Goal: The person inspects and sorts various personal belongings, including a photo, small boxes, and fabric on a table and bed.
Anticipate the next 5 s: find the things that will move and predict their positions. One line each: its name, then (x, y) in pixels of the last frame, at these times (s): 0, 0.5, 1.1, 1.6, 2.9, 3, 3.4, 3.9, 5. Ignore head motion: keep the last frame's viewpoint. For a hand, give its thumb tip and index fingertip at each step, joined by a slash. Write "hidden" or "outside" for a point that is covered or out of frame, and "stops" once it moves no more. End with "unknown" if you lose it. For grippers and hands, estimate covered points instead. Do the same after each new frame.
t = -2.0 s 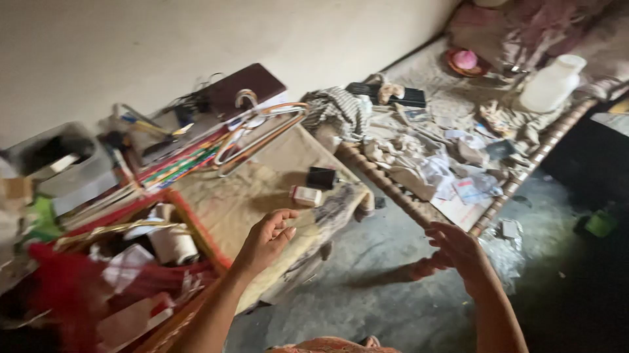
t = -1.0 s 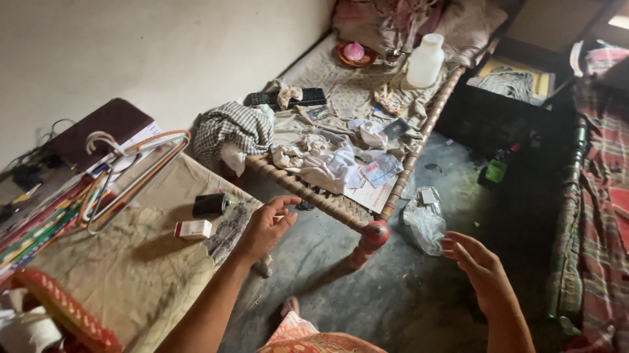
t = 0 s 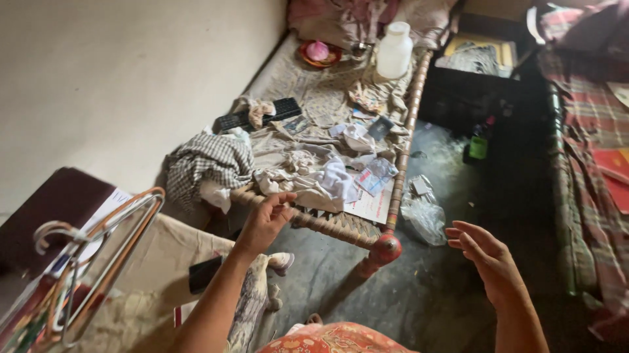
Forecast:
cream embroidered cloth pouch: (366, 98) (366, 98) (366, 98) (366, 98) (366, 98) (366, 98) (366, 98) (366, 98) (350, 91)
left hand: (293, 212)/(295, 198) (315, 190)/(318, 182) (358, 166)/(357, 174) (346, 154)/(347, 149) (296, 98)/(299, 97) (297, 95)/(300, 94) (317, 92)/(319, 92) (321, 111)/(323, 111) (349, 111)/(348, 112)
right hand: (462, 235)/(455, 222) (489, 246)/(484, 236) (539, 217)/(520, 228) (512, 189)/(506, 181) (412, 120)/(408, 119) (411, 117)/(408, 116) (407, 117)/(403, 116) (384, 124)/(382, 123) (369, 126)/(368, 126)

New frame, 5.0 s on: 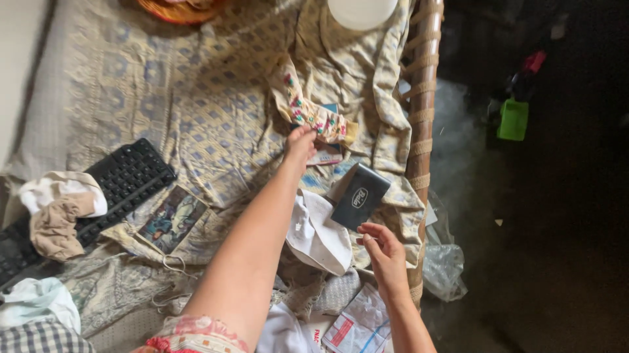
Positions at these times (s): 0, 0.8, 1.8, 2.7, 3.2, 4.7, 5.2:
cream embroidered cloth pouch: (310, 111) (333, 124) (425, 214) (432, 214) (404, 235) (455, 259) (454, 249)
baby photo with blue background: (325, 147) (325, 147) (324, 129) (375, 178) (386, 177) (419, 249) (420, 241)
flat black box with white logo: (360, 197) (360, 197) (360, 197) (360, 197) (361, 212) (399, 301) (391, 286)
clear plastic sleeve: hidden (245, 177) (245, 177) (245, 177) (245, 177) (245, 177) (269, 186)
left hand: (316, 134)/(314, 128) (339, 168)/(346, 149) (307, 151)/(302, 141) (342, 191)/(339, 180) (363, 185)/(356, 180) (275, 178)/(273, 169) (278, 176)/(281, 176)
right hand: (365, 236)/(362, 226) (387, 228)/(373, 214) (429, 245)/(430, 237) (436, 250)/(435, 230) (418, 268)/(413, 244) (451, 291)/(441, 266) (446, 280)/(439, 255)

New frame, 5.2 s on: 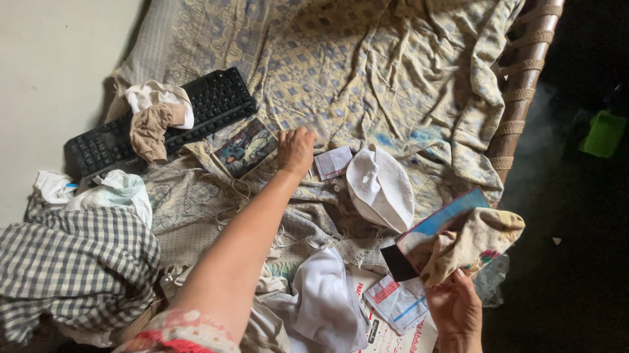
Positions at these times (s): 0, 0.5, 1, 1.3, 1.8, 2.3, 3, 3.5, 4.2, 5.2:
cream embroidered cloth pouch: (473, 243) (455, 243) (454, 252) (465, 261) (513, 287) (531, 305) (525, 305) (521, 304) (532, 314) hidden
baby photo with blue background: (438, 229) (423, 229) (435, 228) (450, 238) (501, 261) (518, 277) (508, 277) (507, 277) (512, 285) hidden
flat black box with white logo: (399, 263) (374, 269) (391, 286) (405, 286) (449, 293) (463, 308) (460, 314) (462, 316) (476, 328) hidden
clear plastic sleeve: (306, 128) (386, 221) (402, 232) (418, 241) (470, 252) (493, 266) (487, 269) (496, 264) (501, 276) hidden
small white card packet: (333, 162) (333, 162) (333, 162) (333, 162) (333, 162) (337, 154) (329, 140) (325, 139) (346, 198) outside
left hand: (310, 138)/(312, 140) (380, 244)/(377, 242) (382, 261)/(384, 257) (379, 225)/(388, 224) (336, 184)/(335, 170) (329, 179)/(327, 173) (273, 133)/(282, 144) (311, 131)/(309, 140) (327, 170)/(331, 165) (350, 285)/(347, 276)
right hand: (457, 271)/(455, 248) (440, 269)/(426, 245) (446, 274)/(436, 251) (462, 281)/(449, 257) (503, 307)/(489, 282) (525, 329)/(510, 295) (513, 325)/(499, 295) (509, 322)/(499, 294) (517, 332)/(506, 302) unknown

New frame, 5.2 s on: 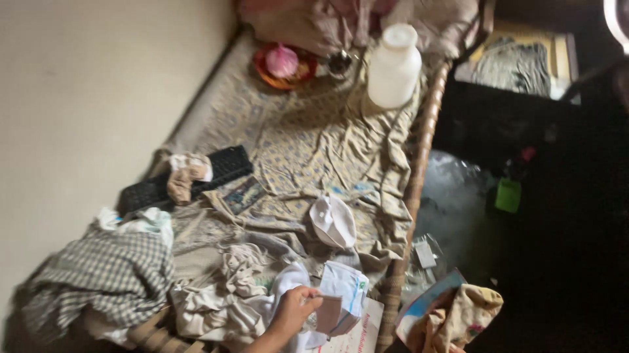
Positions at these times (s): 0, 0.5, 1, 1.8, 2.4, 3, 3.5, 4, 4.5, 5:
small white card packet: (328, 312) outside outside outside outside outside outside outside stops
zip plastic bag with papers: (345, 293) (262, 328) outside outside outside outside outside outside stops
left hand: (320, 301)/(318, 295) (238, 330)/(241, 327) outside outside outside outside outside outside outside outside

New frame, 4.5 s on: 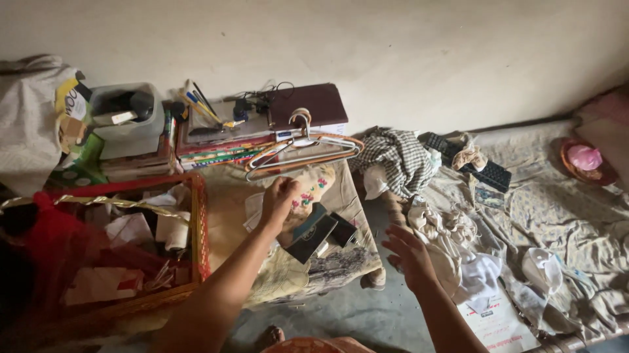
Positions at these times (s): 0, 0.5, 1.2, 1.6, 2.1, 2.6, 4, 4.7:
cream embroidered cloth pouch: (309, 191) (367, 202) (411, 219) (414, 223) (418, 229) (407, 229) (423, 234) (414, 239)
left hand: (297, 183)/(296, 185) (345, 174)/(349, 181) (379, 231)/(383, 218) (411, 232)/(409, 209) (420, 236)/(425, 200) (423, 215)/(418, 209) (409, 249)/(407, 239) (413, 233)/(412, 231)
right hand: (393, 238)/(390, 228) (387, 249)/(367, 244) (416, 229)/(410, 221) (408, 240)/(404, 230) (412, 242)/(408, 232) (424, 238)/(428, 227) (443, 232)/(441, 211) (451, 241)/(438, 221)

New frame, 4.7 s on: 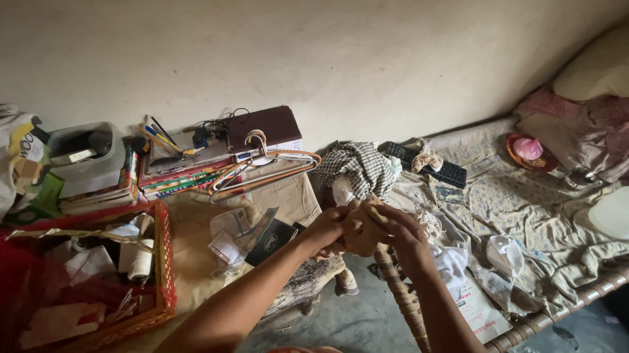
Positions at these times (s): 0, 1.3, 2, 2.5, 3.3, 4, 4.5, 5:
cream embroidered cloth pouch: (362, 228) (382, 257) (388, 288) (468, 342) outside outside outside outside
left hand: (360, 223)/(362, 222) (385, 256)/(382, 260) (425, 267)/(430, 295) (511, 328)/(506, 349) outside outside outside (528, 349)/outside
right hand: (391, 223)/(379, 208) (408, 258)/(425, 239) (432, 301)/(438, 287) outside/(524, 345) outside outside outside outside

